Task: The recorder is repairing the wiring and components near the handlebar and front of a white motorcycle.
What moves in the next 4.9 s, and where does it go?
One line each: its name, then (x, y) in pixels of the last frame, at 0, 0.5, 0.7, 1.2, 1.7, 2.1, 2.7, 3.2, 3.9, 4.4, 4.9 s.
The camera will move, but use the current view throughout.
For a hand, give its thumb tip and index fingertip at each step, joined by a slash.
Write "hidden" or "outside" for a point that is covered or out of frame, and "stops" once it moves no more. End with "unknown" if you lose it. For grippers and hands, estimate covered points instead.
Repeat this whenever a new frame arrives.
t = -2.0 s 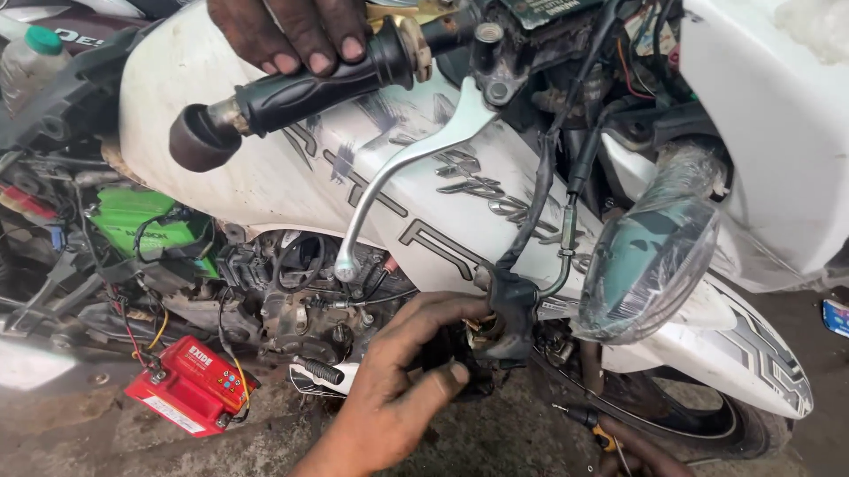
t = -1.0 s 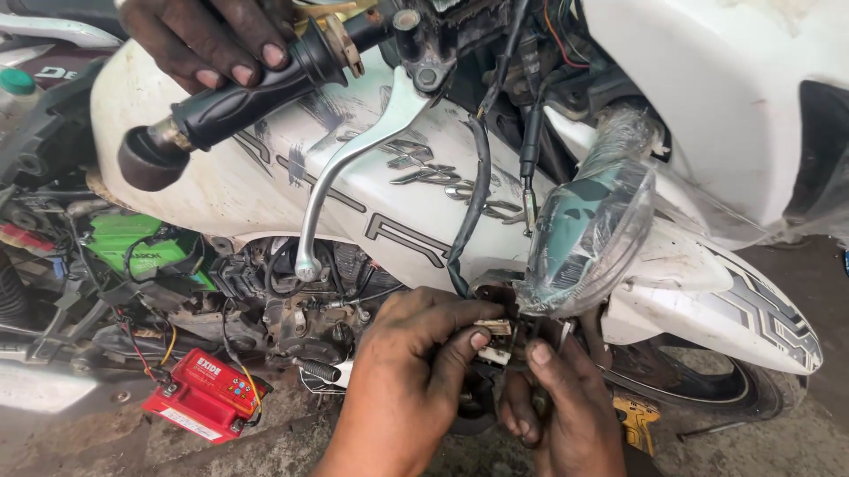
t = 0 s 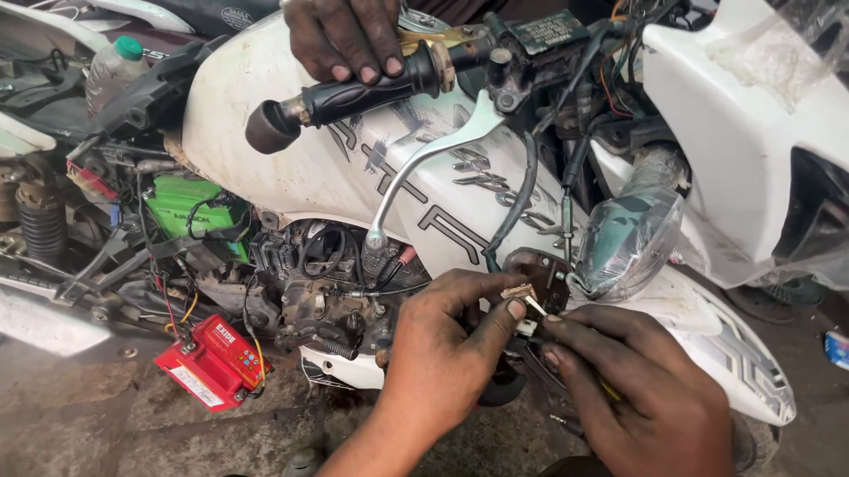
black handlebar switch housing: (533, 281) (515, 292) (511, 289) (505, 293) (509, 297) (511, 293) (490, 300) (517, 299) (521, 302) (523, 306) (517, 298)
small beige switch contact plate: (517, 293) (493, 301) (489, 300) (490, 305) (494, 307) (500, 303) (474, 315) (493, 311) (505, 311) (511, 315) (515, 311)
green-handled screwdriver: (590, 371) (543, 355) (535, 347) (525, 353) (539, 365) (548, 360) (611, 400) (665, 435) (668, 407) (593, 382) (617, 373)
left hand: (516, 313)/(517, 283) (494, 315)/(497, 296) (486, 315)/(492, 295) (474, 309)/(488, 298) (481, 314)/(492, 299) (484, 315)/(496, 301) (476, 326)/(478, 305) (496, 325)/(491, 302) (489, 320)/(501, 296) (493, 324)/(503, 292) (498, 327)/(504, 298)
right hand: (565, 358)/(565, 319) (523, 354)/(519, 321) (512, 353)/(510, 322) (497, 359)/(501, 320) (513, 353)/(516, 322) (518, 353)/(521, 325) (686, 387)/(691, 366) (673, 432)/(716, 411) (670, 413)/(739, 375) (571, 384)/(636, 347) (550, 353)/(568, 337)

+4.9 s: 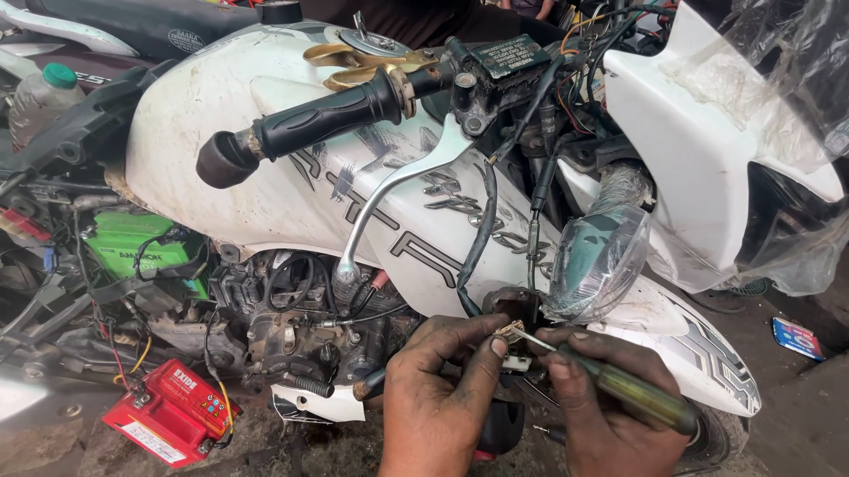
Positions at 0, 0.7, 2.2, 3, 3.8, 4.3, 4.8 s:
black handlebar switch housing: (512, 318) (511, 318) (499, 327) (522, 335) (517, 322) (518, 328) (517, 333)
small beige switch contact plate: (511, 331) (514, 334) (477, 341) (499, 345) (502, 350) (516, 355) (516, 358)
green-handled screwdriver: (613, 380) (605, 400) outside hidden (570, 433) (629, 418) (617, 402)
reddish sandpaper piece: hidden hidden outside hidden hidden (557, 376) (569, 363)
left hand: (496, 348)/(499, 319) (502, 347)/(503, 316) (506, 355)/(490, 334) (484, 341)/(502, 323) (496, 374)/(503, 324) (501, 369)/(509, 339) (502, 371)/(508, 347)
right hand: (548, 368)/(564, 351) (558, 374)/(578, 357) outside (636, 419)/(626, 380) (520, 394)/(515, 360) (547, 386)/(550, 369) (557, 379)/(569, 362)

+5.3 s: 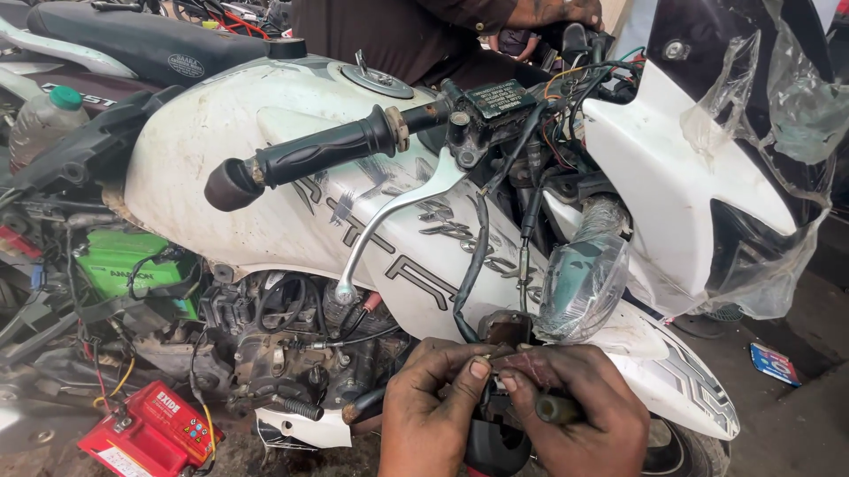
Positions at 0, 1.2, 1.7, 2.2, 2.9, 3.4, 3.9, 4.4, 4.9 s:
small beige switch contact plate: (483, 359) (507, 373) (495, 367) (499, 367) (502, 366) (500, 368) (504, 368) (505, 366) (511, 370)
green-handled screwdriver: (553, 408) (569, 368) (566, 372) (584, 399) (561, 379) (550, 392) (546, 400) (560, 389) (566, 373)
reddish sandpaper piece: (523, 364) (533, 383) (526, 373) (544, 371) (540, 369) (533, 378) (535, 374) (535, 364) (540, 360)
left hand: (484, 364)/(490, 348) (509, 408)/(502, 346) (500, 387)/(492, 337) (491, 404)/(513, 372) (509, 393)/(492, 351) (499, 385)/(485, 376) (500, 388)/(488, 382) (503, 386)/(493, 381) (513, 393)/(505, 344)
right hand: (513, 378)/(529, 359) (542, 365)/(529, 368) (535, 364)/(518, 366) (538, 377)/(532, 374) (511, 373)/(510, 368) (519, 373)/(517, 366) (525, 382)/(528, 358) (524, 379)/(523, 357) (524, 373)/(523, 369)

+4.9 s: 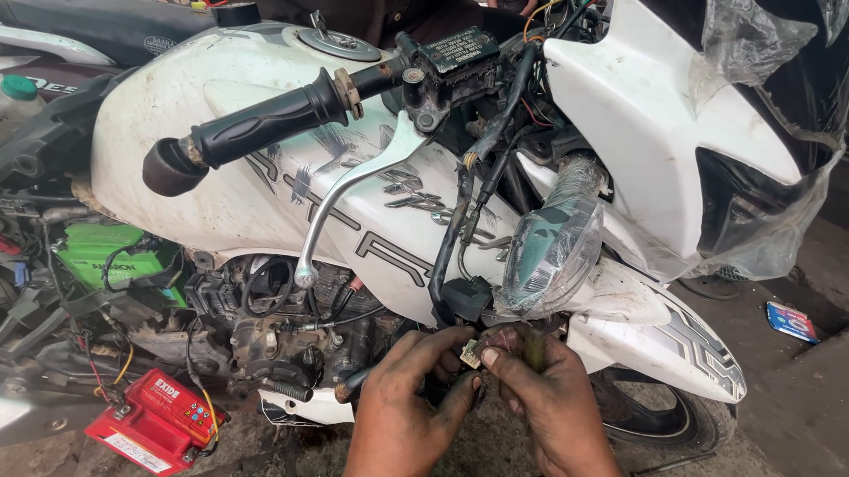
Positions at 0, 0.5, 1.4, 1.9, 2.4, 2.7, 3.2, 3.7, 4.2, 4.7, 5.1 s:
black handlebar switch housing: (466, 299) (468, 303) (467, 309) (470, 310) (468, 315) (467, 315) (469, 309) (467, 311) (465, 315) stops
small beige switch contact plate: (471, 354) (486, 354) (492, 354) (493, 357) (494, 361) (493, 359) (491, 356) (493, 356) (491, 360) stops
green-handled screwdriver: (533, 352) (544, 356) (549, 379) (543, 371) (543, 370) (537, 367) (537, 387) (550, 394) (540, 358) (538, 366) (536, 355)
reddish sandpaper piece: (501, 342) (510, 343) (518, 359) (521, 344) (519, 344) (515, 339) (515, 355) (526, 362) (516, 336) (514, 347) (508, 340)
left hand: (470, 380)/(460, 328) (472, 373)/(463, 344) (482, 378)/(462, 350) (484, 383)/(472, 346) (484, 385)/(476, 344) (483, 384)/(476, 342) (484, 380)/(478, 343) (490, 380)/(475, 338) (487, 385)/(471, 342) stops
right hand: (488, 355)/(488, 350) (503, 357)/(505, 346) (507, 363)/(515, 355) (509, 360)/(517, 354) (512, 361)/(524, 346) (510, 363)/(522, 343) (508, 378)/(515, 351) (510, 364)/(518, 354) (508, 354)/(518, 352) (502, 361)/(505, 353) (501, 361)/(504, 354)

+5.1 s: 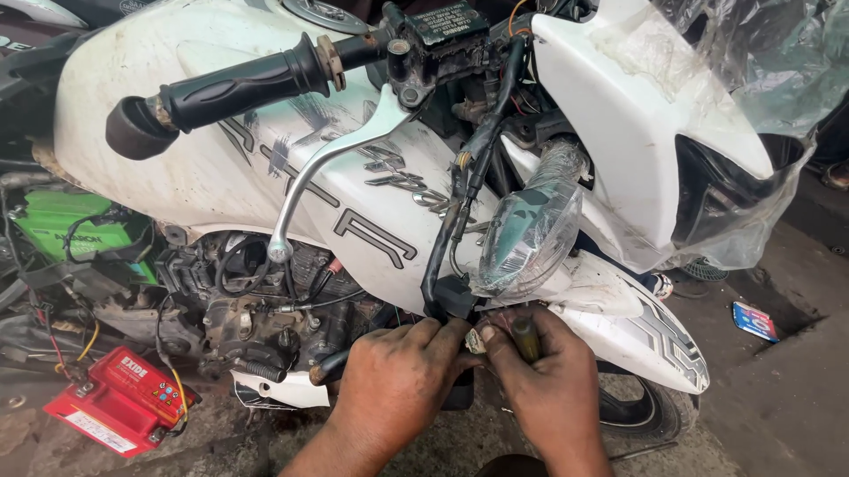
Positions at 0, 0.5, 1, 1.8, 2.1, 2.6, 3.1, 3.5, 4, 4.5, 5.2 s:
black handlebar switch housing: (454, 297) (453, 295) (453, 295) (452, 298) (453, 301) (452, 299) (450, 299) (448, 298) (450, 292) (444, 289) (437, 290)
small beige switch contact plate: (475, 341) (470, 339) (471, 340) (473, 340) (474, 343) (473, 343) (474, 338) (474, 344) (460, 344) (447, 340) (443, 341)
green-handled screwdriver: (525, 338) (524, 347) (530, 357) (527, 338) (526, 337) (530, 362) (531, 344) (548, 358) (516, 346) (497, 358) (503, 348)
reddish sandpaper piece: (499, 322) (499, 328) (500, 340) (502, 319) (501, 317) (503, 341) (505, 320) (519, 338) (491, 334) (474, 337) (476, 337)
left hand: (473, 363)/(459, 318) (469, 363)/(455, 319) (470, 363)/(454, 322) (474, 366)/(456, 326) (474, 370)/(457, 330) (476, 367)/(459, 326) (477, 364)/(456, 328) (478, 370)/(460, 326) (461, 373)/(454, 326) (451, 368)/(420, 324) (429, 354)/(404, 271)
right hand: (491, 342)/(494, 336) (485, 344)/(488, 335) (484, 343)/(487, 334) (488, 338)/(493, 328) (486, 337)/(492, 328) (486, 340)/(492, 332) (496, 337)/(501, 327) (508, 353)/(507, 340) (471, 349)/(478, 336) (459, 343)/(452, 347) (457, 348)/(464, 341)

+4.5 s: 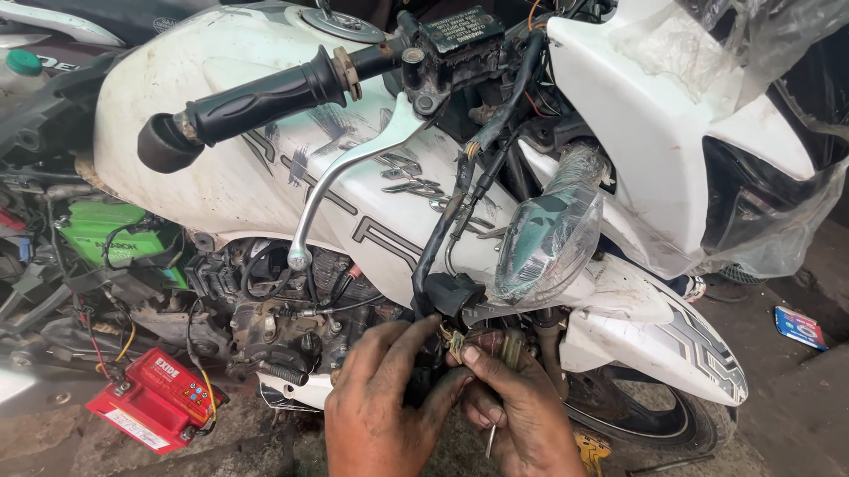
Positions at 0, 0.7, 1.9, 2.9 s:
black handlebar switch housing: (452, 294) (446, 295) (433, 295) (444, 304)
small beige switch contact plate: (456, 346) (453, 347) (423, 344) (444, 360)
green-handled screwdriver: (508, 364) (514, 355) (504, 352) (520, 344)
left hand: (460, 375)/(427, 330) (437, 361)/(413, 277) (429, 360)/(403, 353) (463, 375)/(415, 299)
right hand: (469, 350)/(463, 353) (467, 354)/(475, 347) (468, 340)/(466, 331) (476, 347)/(474, 339)

